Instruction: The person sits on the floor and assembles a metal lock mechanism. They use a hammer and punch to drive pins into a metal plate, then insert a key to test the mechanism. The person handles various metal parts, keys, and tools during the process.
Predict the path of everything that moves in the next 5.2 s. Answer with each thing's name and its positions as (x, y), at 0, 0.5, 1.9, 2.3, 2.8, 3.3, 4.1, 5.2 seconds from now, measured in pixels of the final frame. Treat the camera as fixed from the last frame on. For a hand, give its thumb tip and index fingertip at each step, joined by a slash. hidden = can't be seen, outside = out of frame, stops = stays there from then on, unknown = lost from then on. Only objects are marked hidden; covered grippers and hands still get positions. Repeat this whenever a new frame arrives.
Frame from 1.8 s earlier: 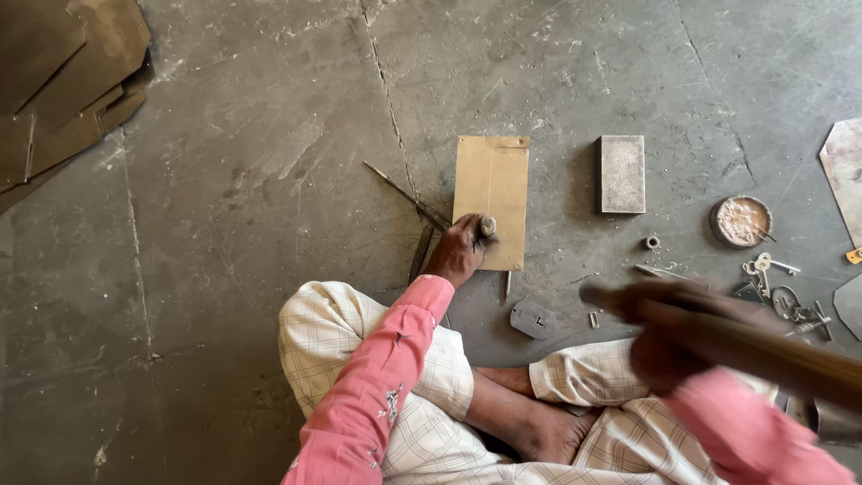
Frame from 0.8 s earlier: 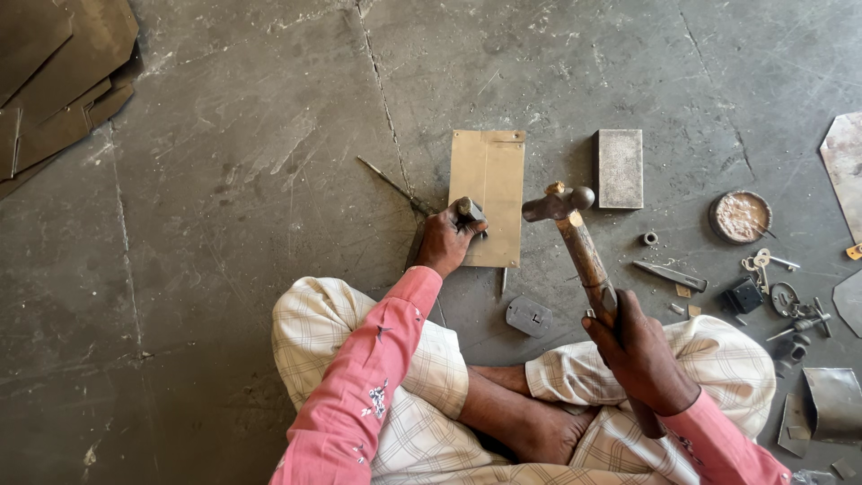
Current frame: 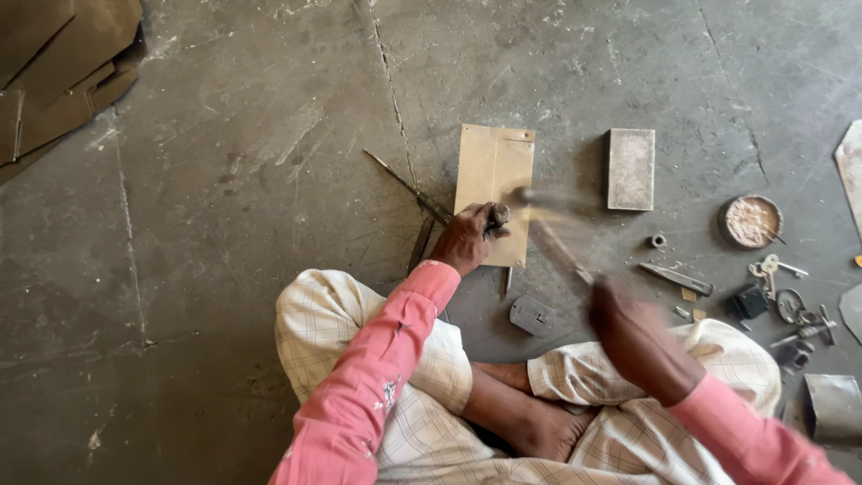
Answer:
ball-peen hammer with wooden handle: (572, 269) (570, 276) (624, 278) (637, 272) (572, 261) (722, 240) (647, 251) (772, 332)
steel punch: (496, 220) (497, 223) (491, 197) (497, 199) (500, 206) (483, 206) (486, 215) (503, 212)
left hand: (507, 231)/(492, 216) (505, 232)/(497, 211) (497, 210)/(495, 189) (501, 211)/(500, 192) (505, 220)/(503, 204) (497, 216)/(492, 203) (498, 225)/(493, 209) (507, 221)/(502, 208)
right hand: (581, 313)/(593, 308) (587, 314)/(601, 302) (614, 330)/(636, 328) (626, 328)/(645, 320) (590, 300)/(605, 294) (650, 304)/(672, 286) (624, 317)/(645, 307) (664, 320)/(659, 321)

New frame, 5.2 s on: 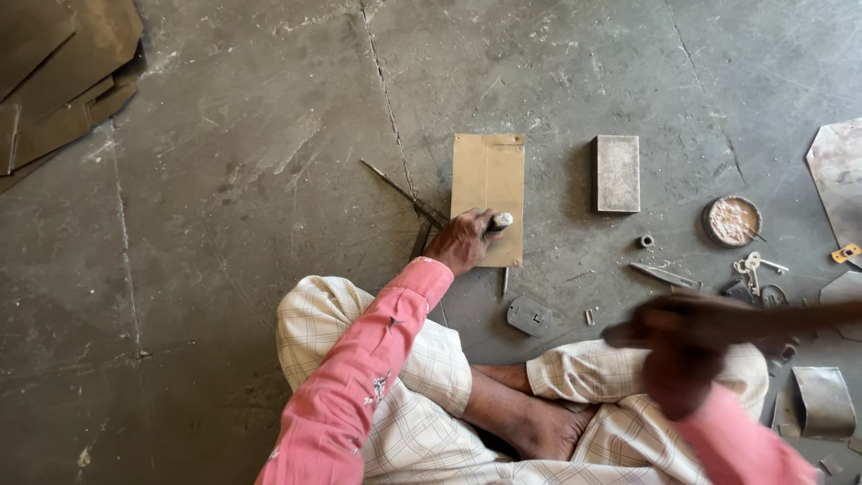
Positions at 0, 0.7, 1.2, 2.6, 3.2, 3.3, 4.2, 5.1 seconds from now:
ball-peen hammer with wooden handle: (754, 323) (560, 230) (553, 232) (653, 245) (700, 245) (573, 274) (580, 275) (582, 283)
steel punch: (497, 224) (448, 221) (491, 225) (489, 216) (505, 220) (503, 227) (498, 227) (532, 277)
rectangular brass-coloured metal plate: (488, 198) (497, 212) (502, 210) (505, 202) (505, 202) (505, 202) (505, 202) (499, 186)
left hand: (501, 232)/(496, 220) (460, 219)/(453, 227) (506, 225)/(495, 216) (506, 226)/(492, 210) (519, 237)/(504, 218) (520, 238)/(505, 219) (514, 235)/(506, 214) (503, 233)/(505, 216)
right hand: (655, 317)/(651, 318) (533, 262)/(544, 249) (529, 264)/(540, 250) (623, 304)/(647, 287) (611, 288)/(634, 309) (597, 313)/(604, 314) (563, 306)/(582, 301) (556, 293)/(565, 286)

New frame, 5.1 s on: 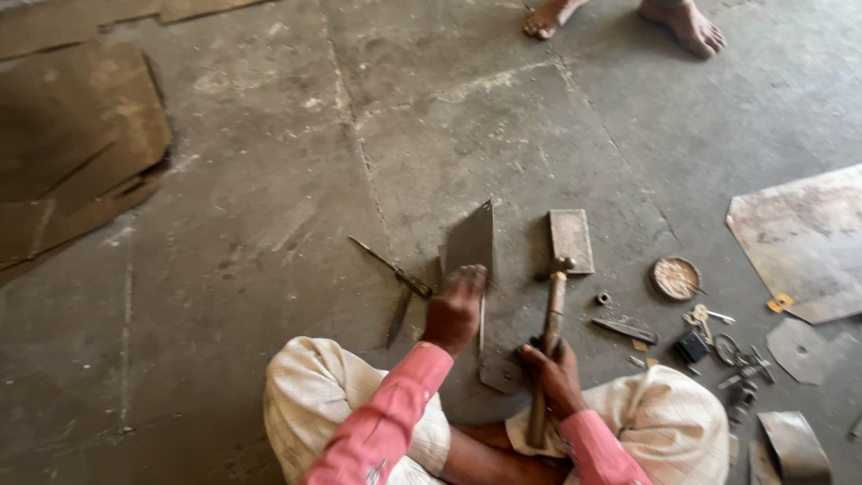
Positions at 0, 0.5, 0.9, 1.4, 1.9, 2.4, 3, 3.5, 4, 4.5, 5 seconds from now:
ball-peen hammer with wooden handle: (551, 337) (571, 289) (559, 280) (536, 294) (537, 308) (560, 288) (558, 319) (545, 333) (549, 344) (544, 339) (509, 301)
steel punch: (505, 328) (524, 355) stops
rectangular brass-coloured metal plate: (470, 248) (485, 280) (488, 287) (485, 287) (491, 289) (488, 287) (487, 291) (485, 284) (492, 295) (488, 287) (488, 260)
left hand: (476, 289)/(477, 274) (442, 263)/(432, 265) (449, 264)/(441, 260) (443, 265)/(439, 259) (442, 262)/(434, 257) (437, 264)/(430, 264) (438, 264)/(433, 262) (458, 284)/(455, 275) (463, 295)/(458, 282) (444, 269)/(426, 265) (436, 250)/(436, 260)
right hand: (528, 346)/(537, 340) (549, 299)/(557, 281) (536, 279)/(535, 262) (514, 273)/(509, 277) (522, 288)/(511, 286) (538, 262)/(532, 277) (526, 297)/(519, 288) (528, 301)/(522, 295) (529, 303)/(520, 297) (520, 310)/(521, 293) (512, 320)/(516, 278)

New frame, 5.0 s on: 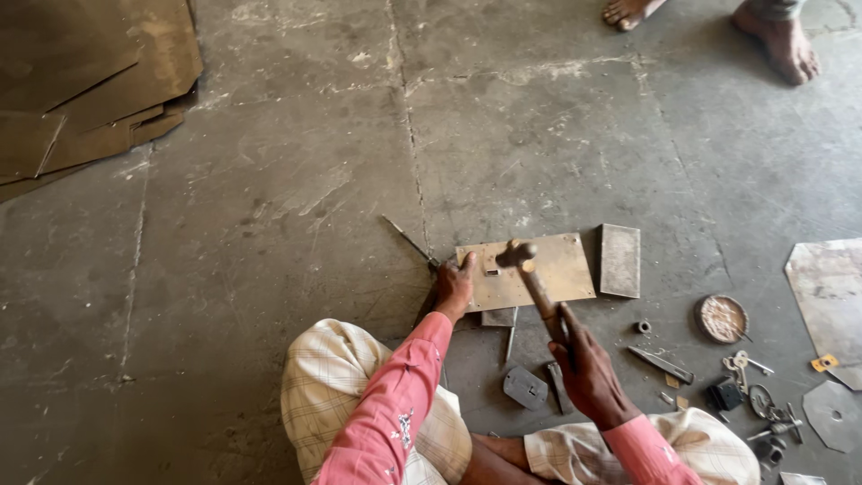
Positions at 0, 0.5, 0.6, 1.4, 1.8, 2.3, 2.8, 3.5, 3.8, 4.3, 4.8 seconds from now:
ball-peen hammer with wooden handle: (554, 326) (552, 317) (543, 327) (556, 314) (555, 317) (571, 321) (591, 329) (581, 338) (574, 334) (560, 304) (613, 311)
rectangular brass-coloured metal plate: (525, 272) (531, 271) (531, 274) (529, 270) (530, 276) (524, 280) (518, 278) (524, 277) (525, 273) (527, 281) (517, 252)
left hand: (473, 253)/(468, 262) (480, 255)/(467, 263) (482, 255)/(470, 266) (478, 252)/(470, 257) (482, 255)/(473, 266) (480, 255)/(468, 261) (478, 264)/(466, 261) (474, 261)/(458, 260) (473, 261)/(461, 262) (473, 260)/(460, 262) (486, 281)/(491, 279)
right hand: (553, 346)/(566, 303) (547, 337)/(552, 295) (543, 341)/(545, 299) (556, 332)/(561, 289) (553, 335)/(553, 293) (565, 332)/(567, 293) (587, 349)/(602, 305) (577, 352)/(569, 315) (575, 346)/(567, 308) (553, 315)/(552, 277) (604, 330)/(623, 290)

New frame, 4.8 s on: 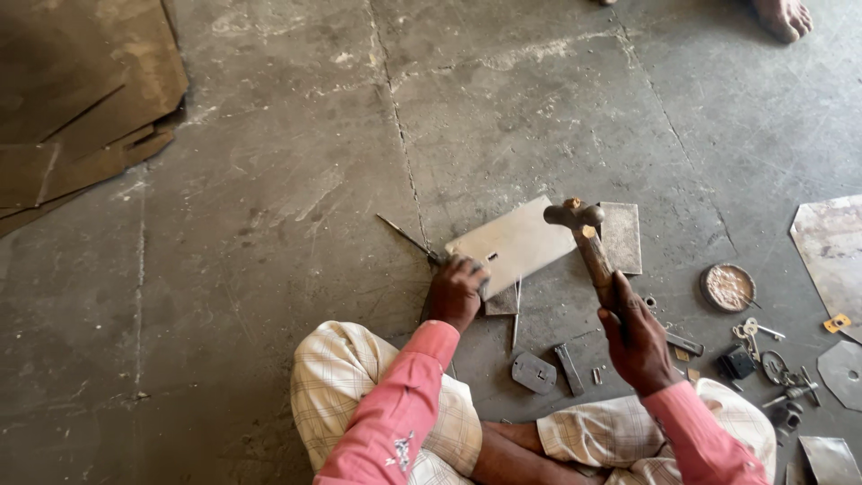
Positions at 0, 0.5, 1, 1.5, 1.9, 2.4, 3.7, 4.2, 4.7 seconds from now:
ball-peen hammer with wooden handle: (609, 296) (593, 314) (577, 316) (584, 321) (594, 317) (638, 302) (690, 346) stops
rectangular brass-coloured metal plate: (510, 245) (518, 260) (504, 262) (500, 260) (503, 264) (504, 261) (565, 296) (567, 301) (571, 303)
dark grey lock mechanism: (533, 372) (533, 372) (533, 372) (533, 372) (533, 372) (533, 372) (564, 342) (562, 341) (577, 340)
left hand: (482, 276)/(487, 273) (482, 264)/(459, 249) (483, 293)/(470, 300) (480, 295)/(465, 297) (481, 295)/(464, 300) (481, 294)/(468, 296) (533, 339)/(535, 325) stops
right hand: (602, 316)/(617, 274) (586, 333)/(590, 290) (573, 337)/(562, 296) (582, 342)/(567, 304) (577, 333)/(566, 295) (616, 305)/(615, 279) (558, 362)/(584, 317) (555, 363)/(583, 318) (562, 368)/(607, 331)

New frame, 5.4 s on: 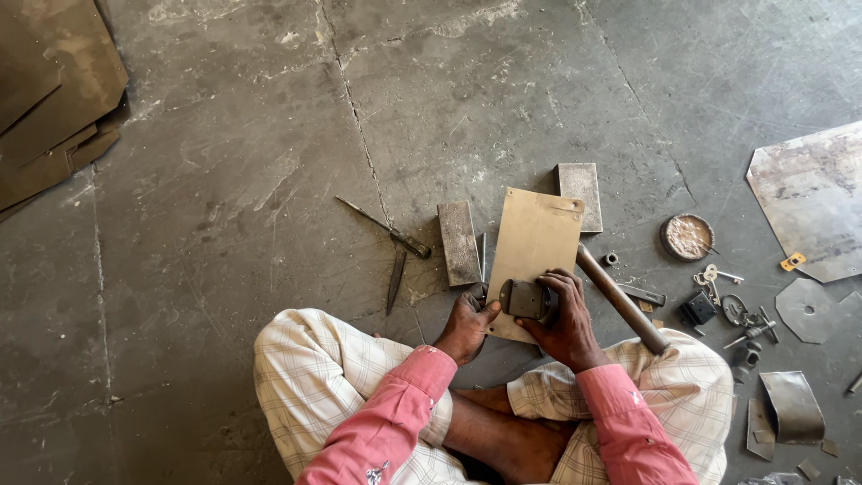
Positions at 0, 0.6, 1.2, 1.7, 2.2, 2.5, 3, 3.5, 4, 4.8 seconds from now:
rectangular brass-coloured metal plate: (533, 264) (532, 262) (535, 262) (534, 262) (529, 264) (532, 270) (616, 364) (553, 301) (534, 301) (525, 293)
dark grey lock mechanism: (527, 299) (525, 300) (527, 300) (525, 301) (521, 303) (519, 304) (562, 409) hidden hidden hidden
left hand: (501, 303)/(503, 292) (502, 303)/(504, 291) (502, 302)/(504, 292) (499, 304)/(502, 293) (508, 307)/(506, 299) (508, 307)/(506, 289) (536, 375)/(561, 369) (498, 315)/(518, 325) (514, 324)/(516, 318) (508, 316)/(514, 313)
right hand: (519, 321)/(543, 277) (517, 323)/(542, 280) (519, 323)/(543, 281) (517, 324)/(543, 282) (517, 328)/(539, 285) (589, 291)/(614, 260) (599, 338)/(570, 351) (561, 334)/(558, 301) (536, 322)/(547, 299) (737, 321)/(745, 301)

